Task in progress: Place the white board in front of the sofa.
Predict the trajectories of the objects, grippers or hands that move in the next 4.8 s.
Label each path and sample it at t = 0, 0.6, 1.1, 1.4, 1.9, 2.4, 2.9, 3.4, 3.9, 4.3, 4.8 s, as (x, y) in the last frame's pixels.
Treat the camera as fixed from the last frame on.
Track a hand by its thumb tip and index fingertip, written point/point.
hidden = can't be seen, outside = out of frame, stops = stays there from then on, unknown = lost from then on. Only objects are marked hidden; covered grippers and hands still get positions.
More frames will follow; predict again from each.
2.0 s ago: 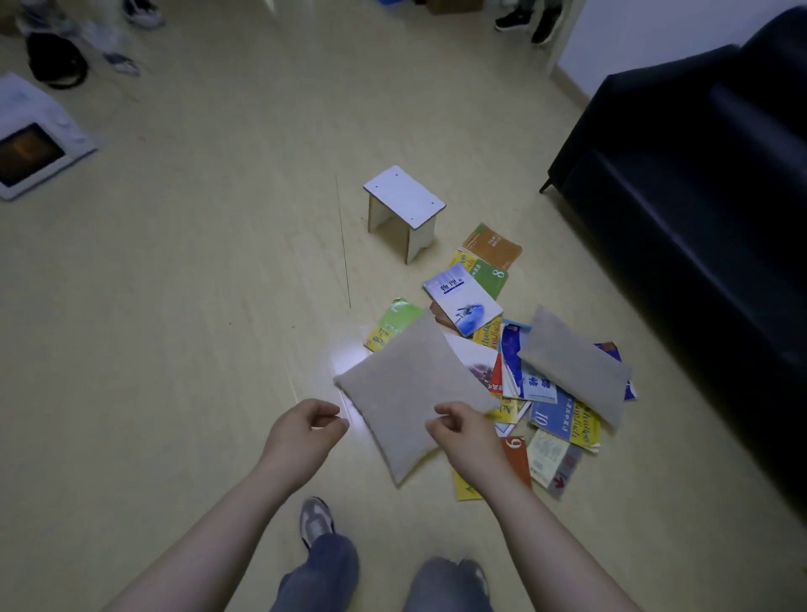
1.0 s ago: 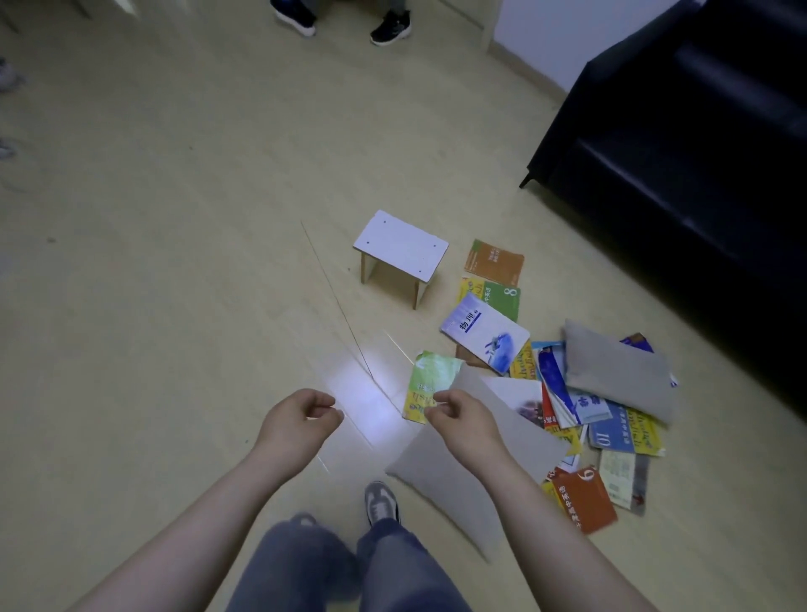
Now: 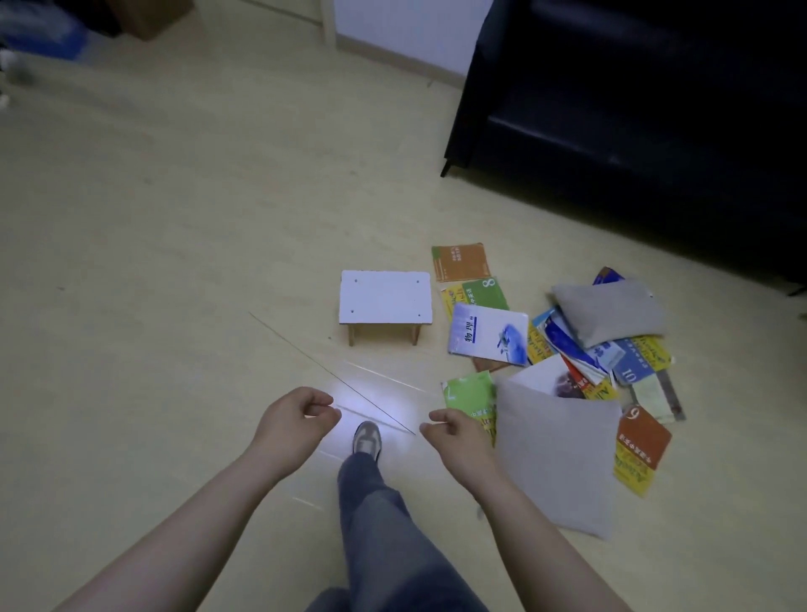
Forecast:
small white stool: (386, 297) (386, 297) (386, 297) (386, 297) (388, 298) (384, 304) (391, 292) (459, 204) (608, 99) (805, 91) outside
left hand: (333, 406)/(330, 398) (315, 262)/(315, 259) (327, 218)/(328, 219) (348, 244)/(349, 244) (376, 276)/(371, 263) (385, 281)/(370, 275) (387, 260)/(367, 251) (453, 152)/(416, 149) outside outside unknown
right hand: (425, 421)/(429, 413) (397, 308)/(403, 311) (369, 288)/(365, 290) (383, 292)/(380, 293) (391, 312)/(383, 326) (393, 312)/(390, 315) (413, 288)/(407, 318) (501, 191)/(497, 226) (719, 62)/(700, 126) outside unknown

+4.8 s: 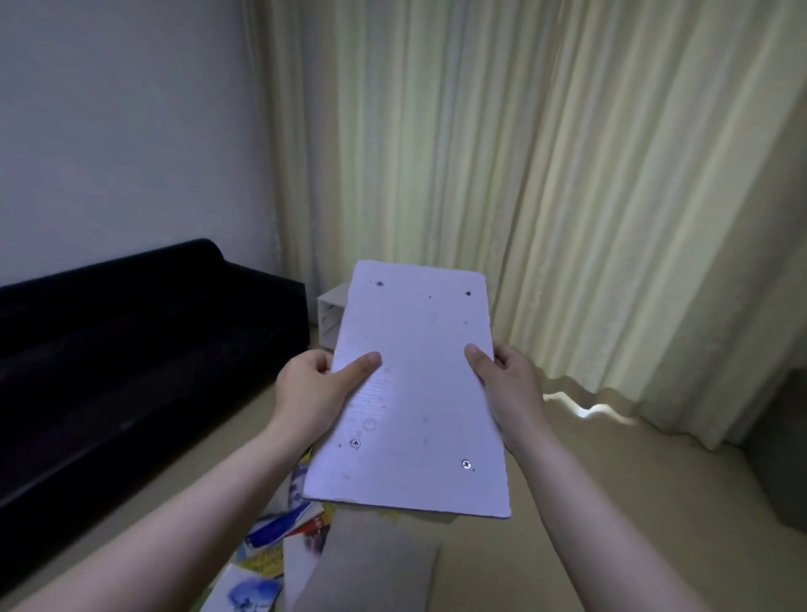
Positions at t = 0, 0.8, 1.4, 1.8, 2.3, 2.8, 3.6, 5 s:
small white stool: (414, 381) (565, 329) (548, 293) (522, 282) (464, 270) (428, 261) (355, 273) (300, 340)
left hand: (376, 355)/(336, 378) (542, 310)/(517, 322) (536, 275)/(513, 289) (510, 268)/(500, 282) (451, 261)/(443, 273) (418, 257)/(414, 268) (346, 269)/(345, 278) (294, 345)/(297, 352)
right hand: (465, 348)/(462, 359) (604, 306)/(604, 322) (574, 277)/(571, 286) (538, 264)/(539, 274) (473, 257)/(474, 264) (432, 248)/(435, 257) (357, 264)/(361, 269) (301, 333)/(304, 329)

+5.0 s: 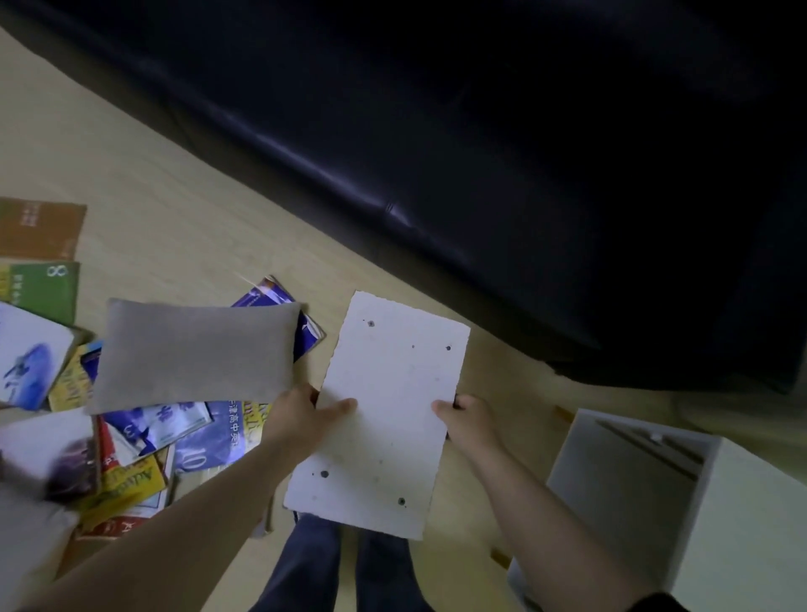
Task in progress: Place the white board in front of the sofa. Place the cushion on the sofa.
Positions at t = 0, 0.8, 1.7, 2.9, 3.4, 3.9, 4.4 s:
small white stool: (383, 410) (359, 334) (362, 309) stops
small rectangular beige cushion: (198, 353) (198, 353) (198, 353) (188, 361) (182, 390) (44, 393) (126, 478)
left hand: (350, 395)/(326, 407) (330, 318)/(313, 327) (289, 347)/(281, 347) (214, 369)/(215, 380) (174, 389)/(165, 399) (13, 421)/(4, 421) outside
right hand: (435, 407)/(445, 418) (391, 338)/(393, 338) (366, 336)/(384, 318) (225, 359)/(241, 307) (201, 373)/(224, 357) (102, 365)/(171, 313) (215, 565)/(404, 343)

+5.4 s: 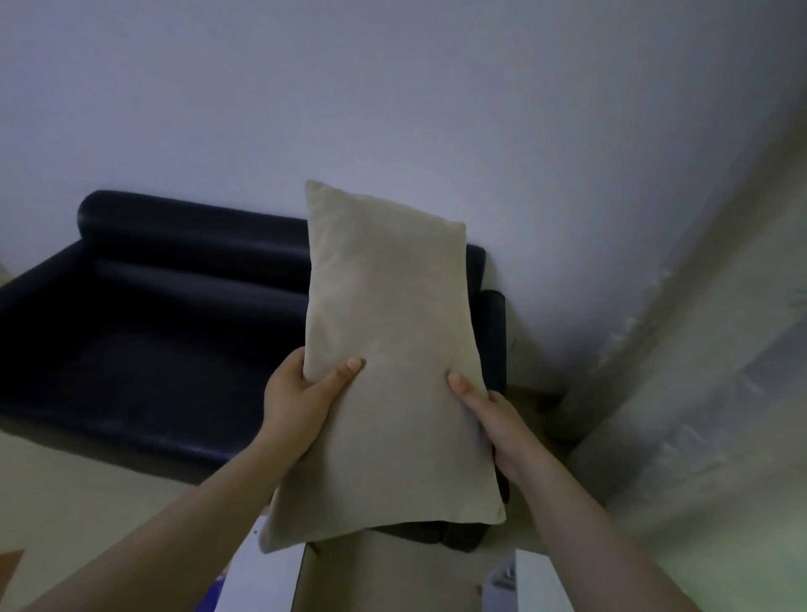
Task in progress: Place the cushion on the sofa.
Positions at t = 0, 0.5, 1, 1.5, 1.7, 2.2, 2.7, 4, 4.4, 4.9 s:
small rectangular beige cushion: (388, 372) (382, 317) (391, 301) (391, 313) (393, 327) (391, 351) (397, 359) (398, 351) stops
left hand: (356, 358)/(337, 353) (342, 292)/(331, 299) (356, 293)/(346, 288) (373, 277)/(385, 250) (379, 277)/(388, 270) (368, 306)/(377, 312) (372, 312)/(381, 316) (366, 322)/(363, 318) (312, 355)/(310, 350) (160, 535)/(161, 527)
right hand: (447, 376)/(454, 388) (420, 295)/(422, 301) (417, 270)/(423, 278) (413, 281)/(421, 286) (408, 285)/(415, 290) (412, 316)/(409, 319) (419, 329)/(417, 327) (406, 317)/(402, 314) (354, 353)/(351, 348) (242, 508)/(236, 500)

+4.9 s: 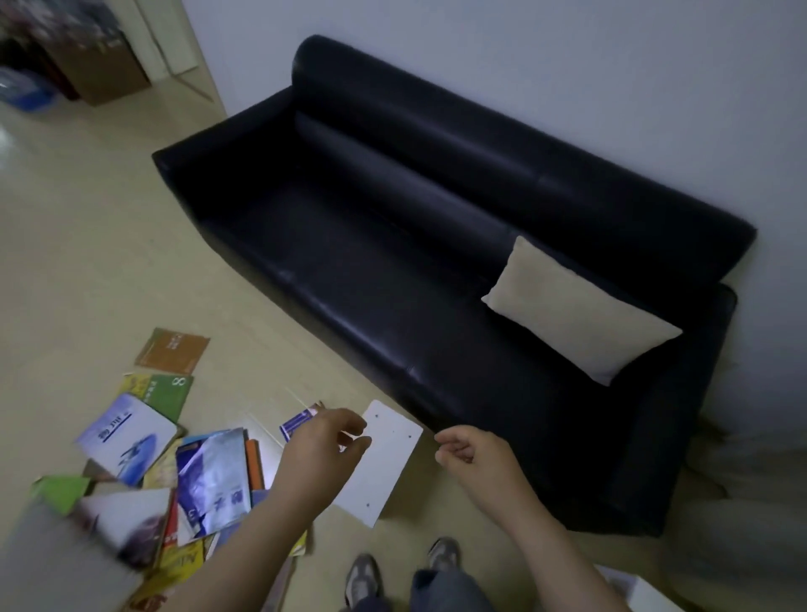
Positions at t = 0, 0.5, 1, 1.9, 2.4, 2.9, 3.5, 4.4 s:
left hand: (364, 436)/(364, 428) (298, 596)/(298, 582) outside outside outside outside outside outside
right hand: (440, 449)/(433, 435) (388, 587)/(377, 566) outside outside outside outside outside outside/(81, 607)

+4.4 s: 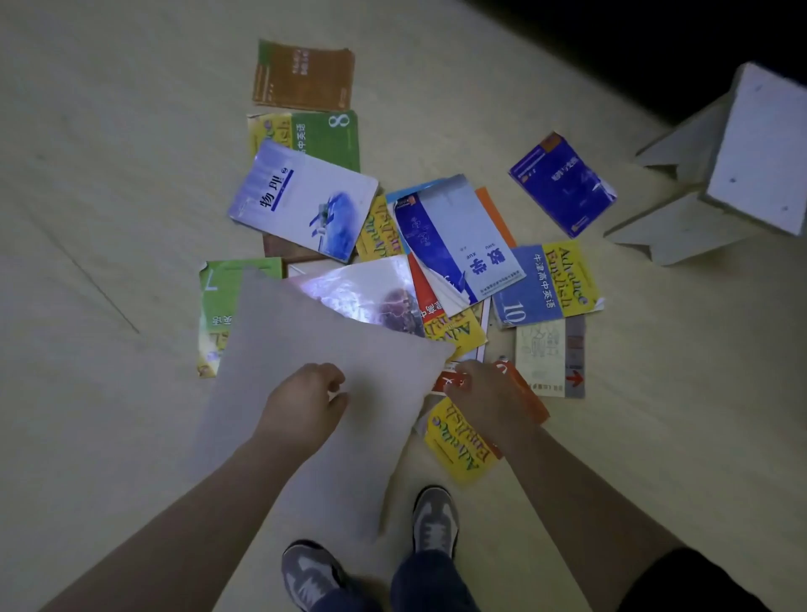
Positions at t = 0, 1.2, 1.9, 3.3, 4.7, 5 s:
large square beige cushion: (318, 397) (311, 431) (308, 498) hidden hidden hidden
left hand: (346, 390)/(343, 380) (341, 382)/(346, 369) outside unknown
right hand: (447, 379)/(454, 367) (382, 410)/(393, 402) outside unknown

